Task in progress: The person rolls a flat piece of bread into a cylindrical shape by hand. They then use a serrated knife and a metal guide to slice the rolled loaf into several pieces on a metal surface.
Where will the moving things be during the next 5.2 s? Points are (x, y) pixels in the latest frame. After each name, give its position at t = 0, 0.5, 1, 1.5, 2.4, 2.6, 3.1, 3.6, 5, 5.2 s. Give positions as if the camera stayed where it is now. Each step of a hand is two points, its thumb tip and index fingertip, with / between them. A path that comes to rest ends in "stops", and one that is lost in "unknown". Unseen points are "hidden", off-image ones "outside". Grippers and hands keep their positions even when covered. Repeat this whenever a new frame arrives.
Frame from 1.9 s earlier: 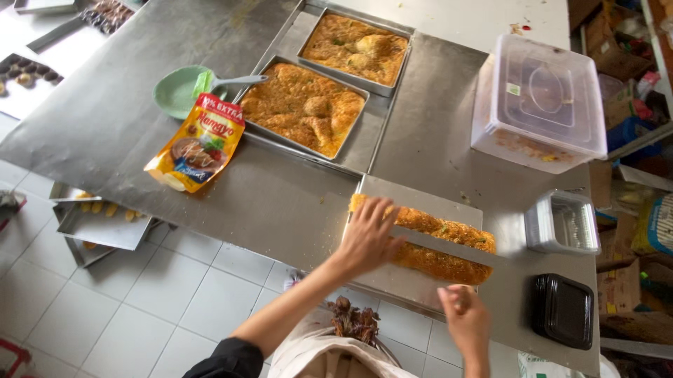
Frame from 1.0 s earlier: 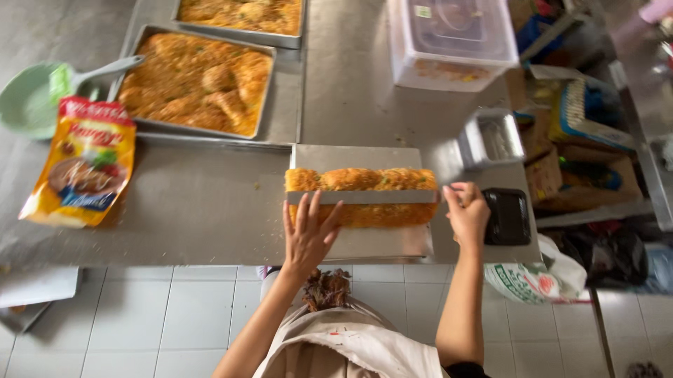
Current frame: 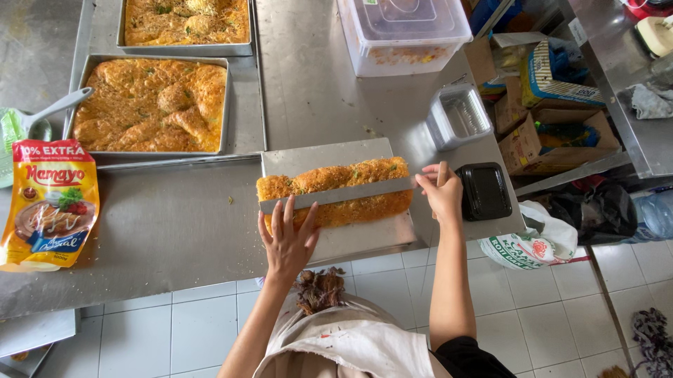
serrated bread knife with wooden handle: hidden hidden hidden hidden (563, 77) (511, 133) (305, 201) (300, 210) (296, 219) (293, 226)
right hand: (417, 176)/(423, 172) (416, 181)/(421, 175) (416, 177)/(422, 173) (417, 175)/(421, 173) (656, 301)/(615, 271) (574, 257)/(559, 236) (310, 239)/(318, 239) (308, 242)/(317, 240) (300, 253)/(306, 249) (295, 260)/(303, 258)

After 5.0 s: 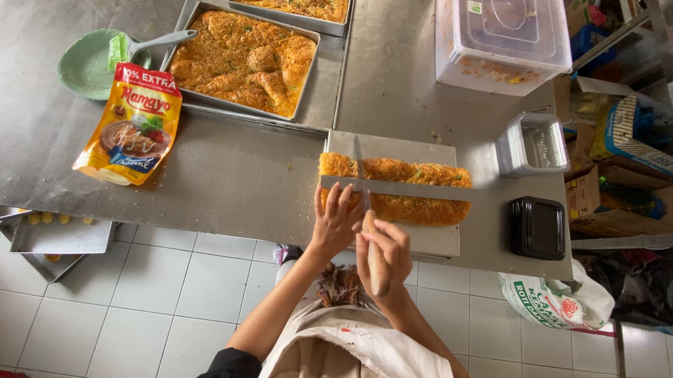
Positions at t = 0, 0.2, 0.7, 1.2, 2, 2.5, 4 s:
serrated bread knife with wooden handle: (366, 200) (364, 205) (361, 206) (363, 210) (358, 212) (394, 235) (398, 205)
right hand: (360, 233)/(369, 231) (357, 238)/(367, 238) (353, 240)/(364, 240) (357, 242)/(367, 242) (349, 243)/(359, 245) (405, 283)/(409, 291) (390, 240)/(399, 243)

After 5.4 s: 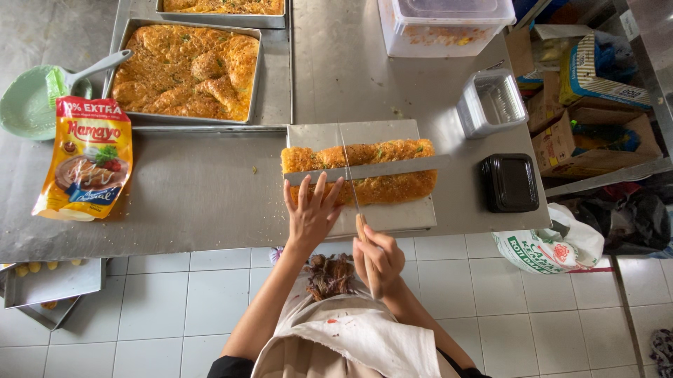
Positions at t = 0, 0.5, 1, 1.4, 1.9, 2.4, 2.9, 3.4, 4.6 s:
serrated bread knife with wooden handle: (355, 200) (410, 190) (404, 191) (391, 188) (389, 185) (388, 184) (390, 192) (382, 186) (434, 190)
left hand: (344, 206)/(340, 181) (346, 210)/(340, 181) (364, 200)/(360, 173) (366, 200)/(358, 174) (365, 201)/(359, 174) (366, 200)/(360, 174) (365, 201)/(366, 178) (365, 201)/(365, 178) (369, 206)/(364, 177)
right hand: (355, 240)/(362, 242) (414, 242)/(427, 245) (410, 236)/(420, 237) (390, 226)/(401, 227) (392, 225)/(402, 226) (388, 219)/(397, 218) (394, 233)/(402, 234) (377, 219)/(384, 218) (440, 232)/(454, 232)

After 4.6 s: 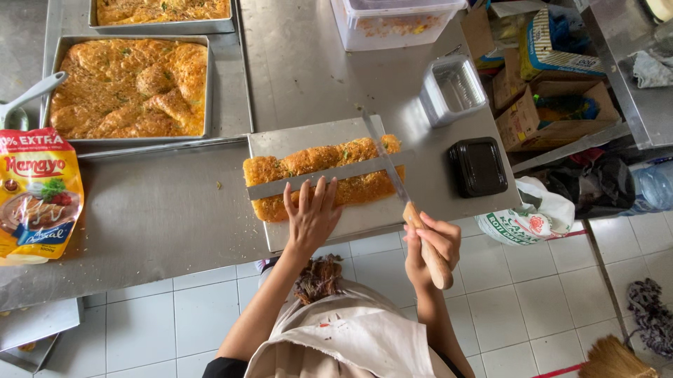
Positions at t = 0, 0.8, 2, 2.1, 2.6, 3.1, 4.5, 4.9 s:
flat metal ruler: (330, 174) (331, 174) (333, 175) (331, 174) (331, 180) (328, 169) (198, 218) (198, 218)
serrated bread knife with wooden handle: (400, 187) (393, 193) (533, 208) (534, 202) (489, 175) (485, 182) (357, 166) (303, 157)
left hand: (342, 207)/(333, 180) (353, 203)/(349, 178) (331, 182)/(316, 169) (328, 182)/(313, 169) (322, 190)/(306, 169) (319, 177)/(305, 150) (282, 227)/(262, 149) (284, 237)/(268, 172)
right hand: (411, 228)/(424, 226) (402, 233)/(412, 234) (568, 294)/(564, 274) (577, 295)/(569, 272) (521, 254)/(511, 229) (531, 262)/(519, 235) (301, 244)/(302, 236) (290, 240)/(290, 231)

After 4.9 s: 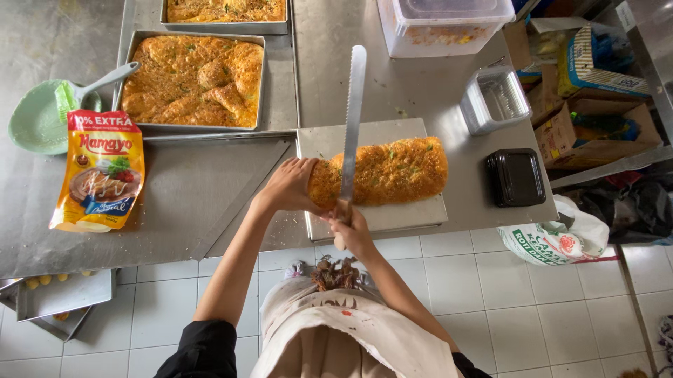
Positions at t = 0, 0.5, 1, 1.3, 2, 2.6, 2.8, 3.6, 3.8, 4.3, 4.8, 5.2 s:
serrated bread knife with wooden handle: (350, 147) (348, 157) (334, 170) (335, 168) (331, 172) (338, 200) (336, 188) (377, 172) (371, 172) (370, 174) (365, 173) (365, 177)
left hand: (326, 220)/(316, 159) (331, 212)/(317, 165) (331, 212)/(318, 160) (331, 212)/(318, 162) (327, 208)/(321, 158) (326, 208)/(322, 158) (326, 206)/(322, 157) (361, 219)/(358, 140) (360, 217)/(351, 144) (360, 210)/(354, 147) (359, 206)/(353, 148) (358, 202)/(355, 147)
right hand: (331, 224)/(332, 215) (350, 224)/(347, 217) (344, 232)/(346, 214) (341, 233)/(346, 207) (339, 239)/(345, 212) (346, 265)/(352, 238) (341, 251)/(347, 223) (379, 227)/(382, 200) (374, 229)/(379, 201) (372, 226)/(377, 200) (370, 229)/(376, 202) (369, 232)/(374, 207)

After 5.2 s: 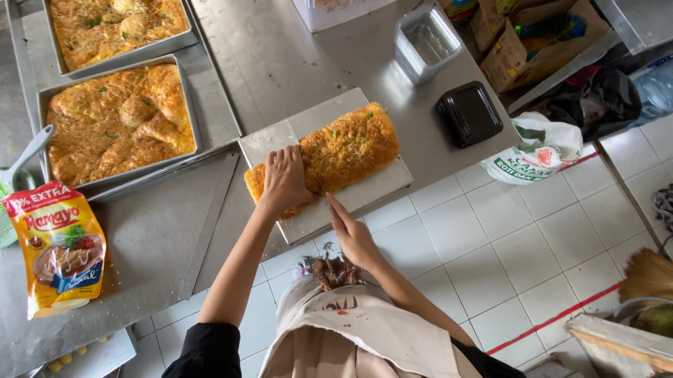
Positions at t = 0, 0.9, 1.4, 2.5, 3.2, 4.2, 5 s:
serrated bread knife with wooden handle: (313, 174) (318, 179) (341, 183) (354, 187) (338, 162) (355, 191) (387, 124)
left hand: (317, 199)/(295, 147) (317, 196)/(297, 145) (325, 205)/(290, 137) (348, 192)/(316, 130) (342, 185)/(319, 133) (342, 190)/(316, 127) (378, 122)/(368, 126)
right hand: (335, 226)/(333, 200) (344, 239)/(342, 215) (360, 235)/(356, 209) (372, 234)/(370, 207) (361, 216)/(357, 193) (372, 239)/(369, 214) (377, 178)/(374, 176)

